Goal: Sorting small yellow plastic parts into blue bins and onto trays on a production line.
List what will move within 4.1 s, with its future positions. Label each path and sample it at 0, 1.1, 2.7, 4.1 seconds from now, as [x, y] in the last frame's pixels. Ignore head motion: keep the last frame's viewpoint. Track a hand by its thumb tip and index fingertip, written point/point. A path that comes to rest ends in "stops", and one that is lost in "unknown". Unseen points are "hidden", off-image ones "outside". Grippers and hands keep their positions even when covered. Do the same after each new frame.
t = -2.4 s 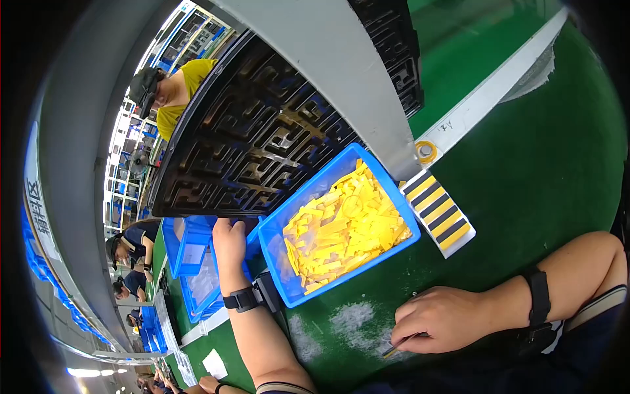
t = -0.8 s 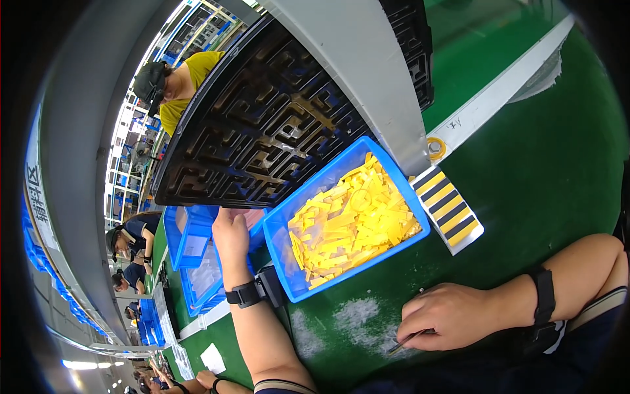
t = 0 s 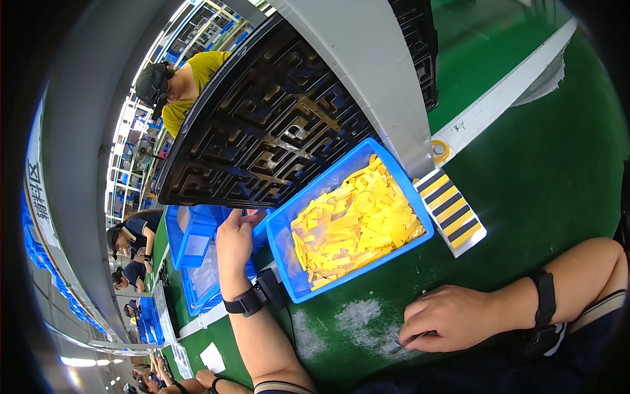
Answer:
blue bin holding a pink oval case: [192, 233] [192, 233] [228, 219] [220, 207]
left hand: [242, 224]/[245, 224] [242, 227]/[246, 206] [229, 221]/[220, 208] [203, 249]/[191, 238]

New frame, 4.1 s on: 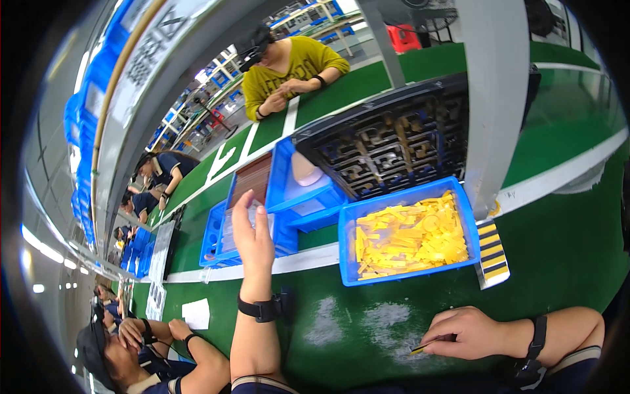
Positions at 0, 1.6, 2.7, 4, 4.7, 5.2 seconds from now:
small dark flat piece with yellow strip: [421, 348] [435, 342] [432, 343] [431, 343] [432, 337] [430, 344]
left hand: [261, 208]/[252, 192] [289, 227]/[274, 200] [289, 228]/[272, 200] unknown
right hand: [426, 354]/[423, 348] [437, 348]/[432, 342] [433, 350]/[428, 343] [435, 347]/[426, 342] [438, 343]/[421, 336] [441, 341]/[422, 340]

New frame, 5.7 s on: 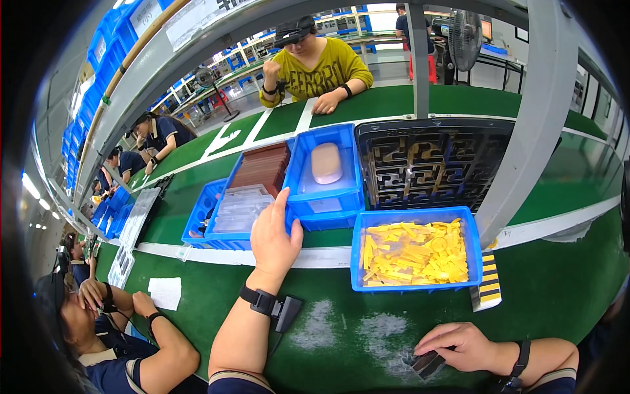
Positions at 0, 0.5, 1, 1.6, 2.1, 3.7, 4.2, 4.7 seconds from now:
right hand: [433, 351]/[416, 352] [431, 358]/[417, 355] [424, 362]/[415, 358] stops

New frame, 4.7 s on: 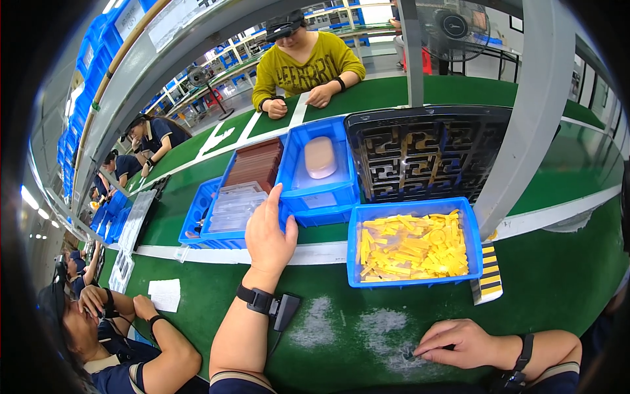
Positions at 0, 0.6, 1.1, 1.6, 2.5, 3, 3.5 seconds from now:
small dark flat piece with yellow strip: [417, 356] [421, 362] [427, 365] [424, 364] [417, 360] stops

